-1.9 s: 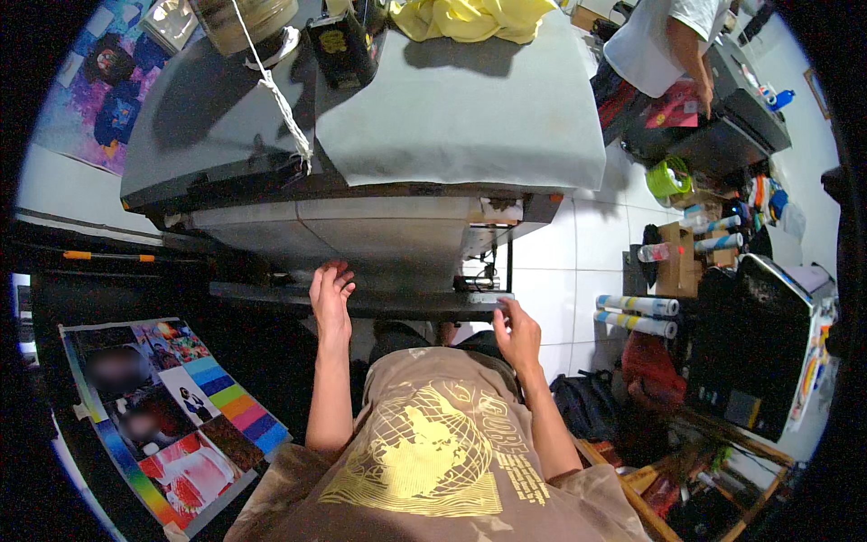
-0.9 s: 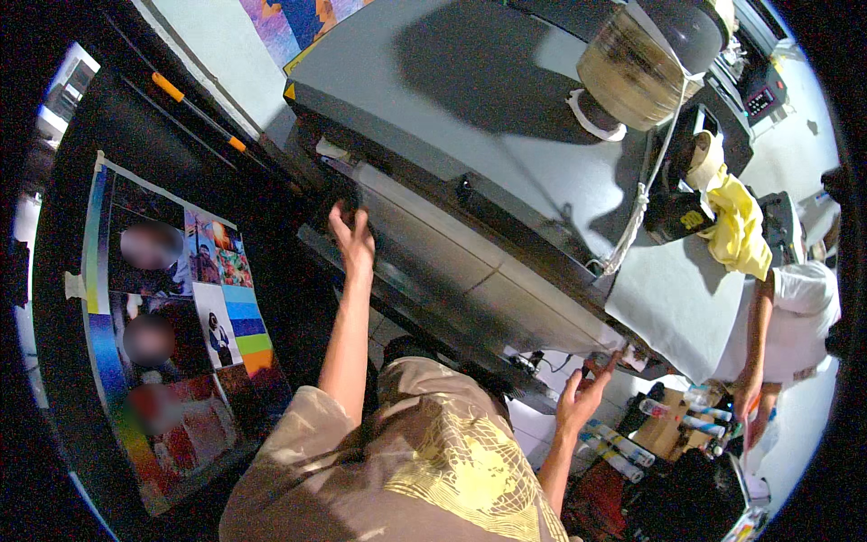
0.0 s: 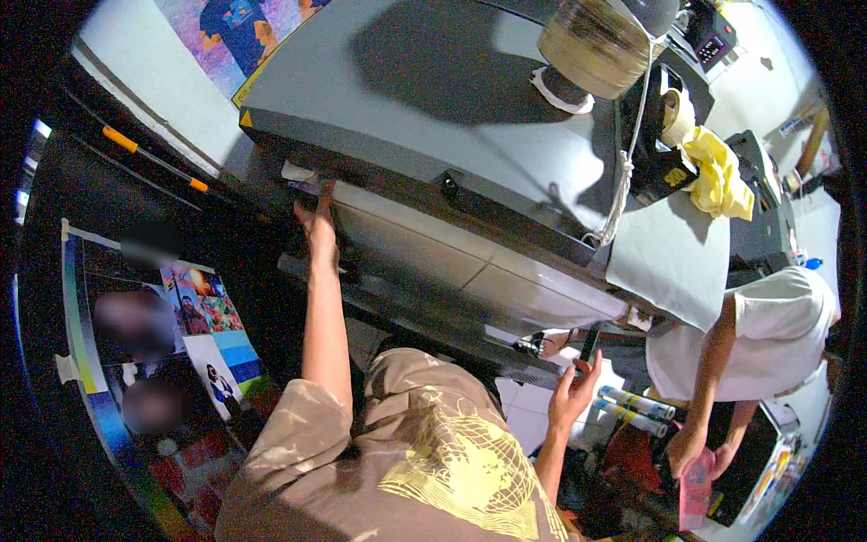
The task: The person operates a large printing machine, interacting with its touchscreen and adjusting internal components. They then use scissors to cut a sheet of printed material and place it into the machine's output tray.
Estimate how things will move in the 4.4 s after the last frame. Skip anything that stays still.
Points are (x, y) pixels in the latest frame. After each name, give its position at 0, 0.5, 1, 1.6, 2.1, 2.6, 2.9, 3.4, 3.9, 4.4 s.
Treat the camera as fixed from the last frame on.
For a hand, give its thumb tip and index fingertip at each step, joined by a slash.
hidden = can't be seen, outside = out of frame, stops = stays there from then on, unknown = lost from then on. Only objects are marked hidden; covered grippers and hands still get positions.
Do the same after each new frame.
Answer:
left hand: (331, 187)/(296, 200) (327, 188)/(303, 201) (315, 197)/(310, 195) (299, 222)/(303, 219) (310, 302)/(318, 311) (469, 389)/(466, 391) (483, 402)/(477, 404) (562, 330)/(556, 333) (606, 246)/(610, 249) (633, 212)/(633, 212)
right hand: (571, 371)/(599, 352) (566, 376)/(590, 358) (564, 392)/(586, 377) (557, 421)/(557, 415) (560, 441)/(553, 438) (563, 477)/(557, 477) (590, 461)/(583, 460) (659, 365)/(652, 369) (735, 263)/(731, 263) (767, 187)/(764, 186)

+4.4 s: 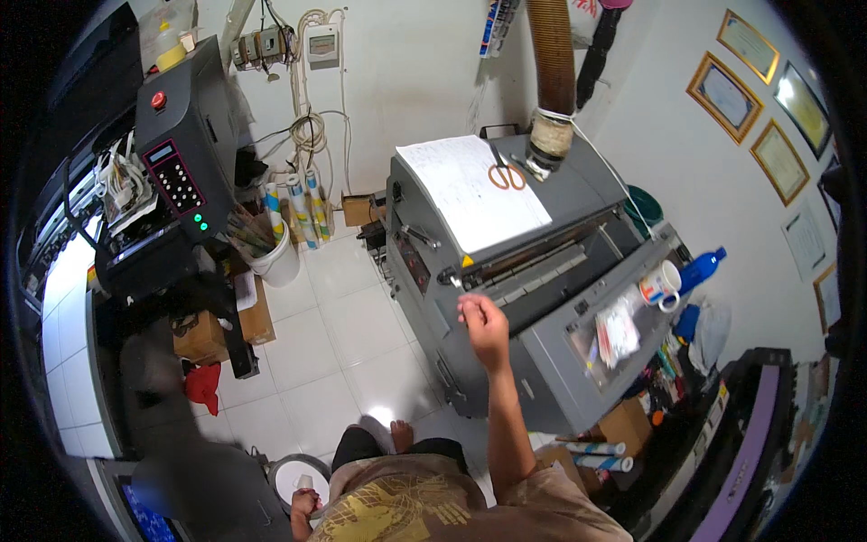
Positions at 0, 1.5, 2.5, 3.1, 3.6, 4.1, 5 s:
orange-handled scissors: (503, 169) (458, 147) outside outside hidden hidden outside
left hand: (316, 495)/(318, 492) (323, 436)/(326, 439) (433, 538)/(437, 536) outside outside outside outside
right hand: (468, 303)/(464, 299) (459, 147)/(445, 142) outside outside unknown

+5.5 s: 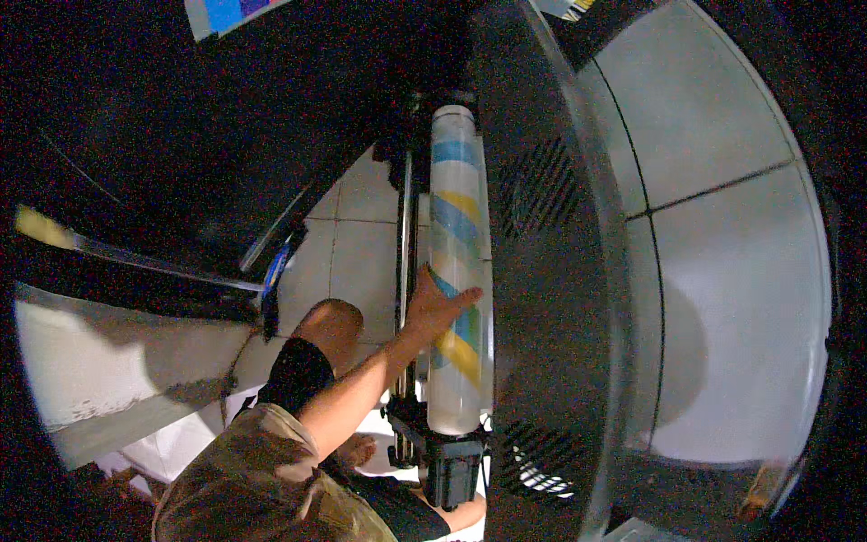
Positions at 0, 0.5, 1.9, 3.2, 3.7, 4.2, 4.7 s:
orange-handled scissors: hidden hidden outside (548, 264) (527, 320) (531, 324) (536, 183)
film roll with blue, green and yellow stripes: (455, 268) (397, 249) (326, 252) (409, 112) (416, 161) (423, 157) (435, 103)
left hand: (474, 292)/(429, 267) (380, 262)/(396, 263) (291, 272)/(325, 256) (382, 80)/(408, 104) (393, 157)/(426, 165) (405, 134)/(432, 152) (433, 50)/(441, 85)
right hand: (462, 493)/(464, 488) outside (417, 529)/(448, 520) (541, 252)/(545, 221) (543, 306)/(525, 290) (529, 308)/(532, 287) (515, 188)/(539, 164)

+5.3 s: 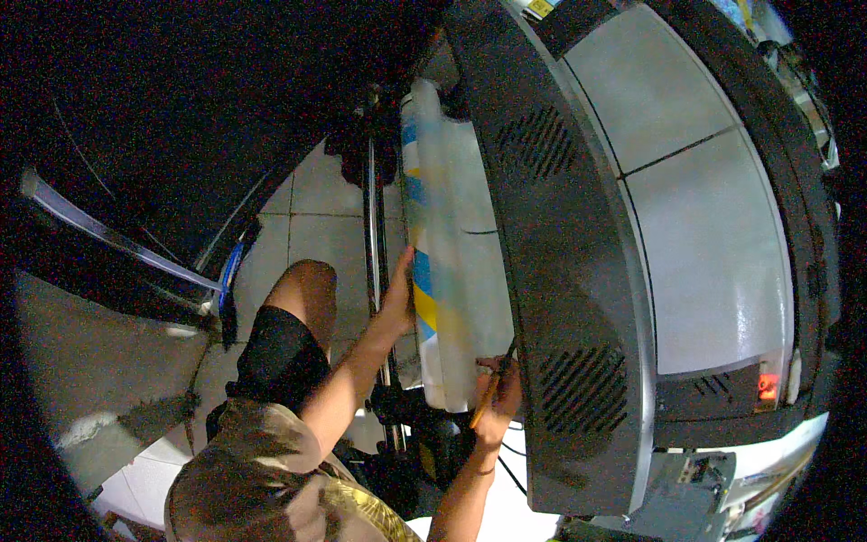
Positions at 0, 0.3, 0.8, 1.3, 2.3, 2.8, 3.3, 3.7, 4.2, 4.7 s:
orange-handled scissors: (496, 382) (492, 403) (491, 388) (460, 410) (409, 448) (413, 438) (414, 426) (420, 390) (420, 348) (423, 300)
film roll with blue, green and yellow stripes: (432, 247) (430, 270) (425, 268) (413, 295) (403, 293) (415, 288) (419, 295) (432, 287) (433, 296) (439, 314)
left hand: (411, 247)/(437, 255) (411, 269)/(441, 273) (419, 325)/(417, 315) (417, 424)/(387, 371) (393, 412)/(378, 369) (401, 407)/(395, 365) (409, 413)/(402, 376) (415, 411)/(411, 376) (413, 420)/(413, 385) (416, 441)/(419, 409)
right hand: (481, 373)/(487, 362) (478, 392)/(481, 385) (470, 390)/(484, 377) (438, 428)/(458, 414) (388, 471)/(407, 443) (394, 462)/(409, 440) (396, 440)/(414, 420) (404, 399)/(415, 387) (404, 348)/(412, 351) (407, 293)/(420, 309)

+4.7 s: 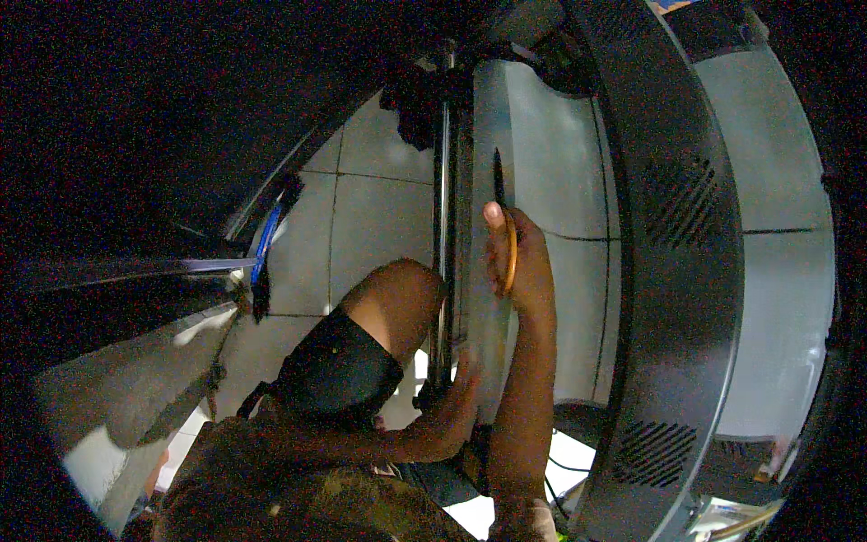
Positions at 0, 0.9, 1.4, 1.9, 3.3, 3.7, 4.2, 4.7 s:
orange-handled scissors: (503, 217) (518, 148) (543, 281) (476, 449) (402, 464) (412, 427) (424, 379) (437, 310)
film roll with blue, green and yellow stripes: (492, 251) (503, 281) (502, 299) stops
translucent film strip: hidden hidden hidden hidden (379, 317) (383, 311) (385, 303) (387, 297)
left hand: (466, 413)/(469, 371) (467, 452)/(473, 432) (439, 449)/(442, 449) (393, 446)/(392, 447) (349, 431)/(330, 442) (354, 432)/(335, 444) (353, 431)/(342, 441) (350, 432)/(348, 440)
right hand: (488, 202)/(490, 233) (497, 125)/(508, 148) (540, 299)/(523, 274) (465, 488)/(465, 440) (378, 481)/(396, 461) (392, 442)/(407, 430) (410, 384)/(413, 374) (426, 305)/(430, 320)

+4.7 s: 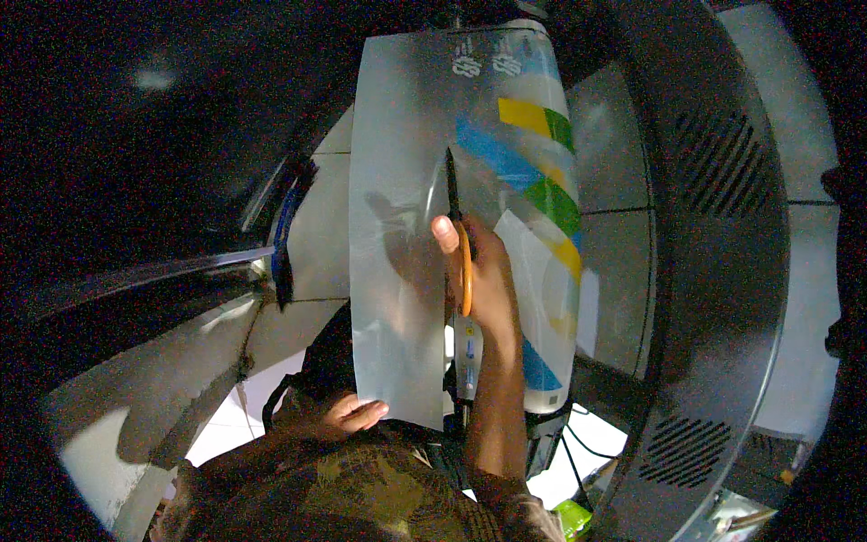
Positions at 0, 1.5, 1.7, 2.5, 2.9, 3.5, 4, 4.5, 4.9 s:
orange-handled scissors: (458, 228) (464, 107) (452, 232) (424, 392) (464, 466) (548, 452) hidden hidden hidden
translucent film strip: (400, 237) (375, 250) (396, 339) (366, 416) (388, 427) (549, 351) hidden hidden hidden
left hand: (381, 408)/(381, 418) (381, 415)/(388, 405) (380, 418)/(387, 405) (310, 373)/(338, 351) (347, 385)/(363, 355) (557, 346)/(589, 297) unknown
right hand: (441, 219)/(453, 246) (438, 82)/(450, 104) (439, 231)/(454, 225) (410, 422)/(417, 390) (449, 498)/(468, 456) (539, 518)/(532, 451) unknown

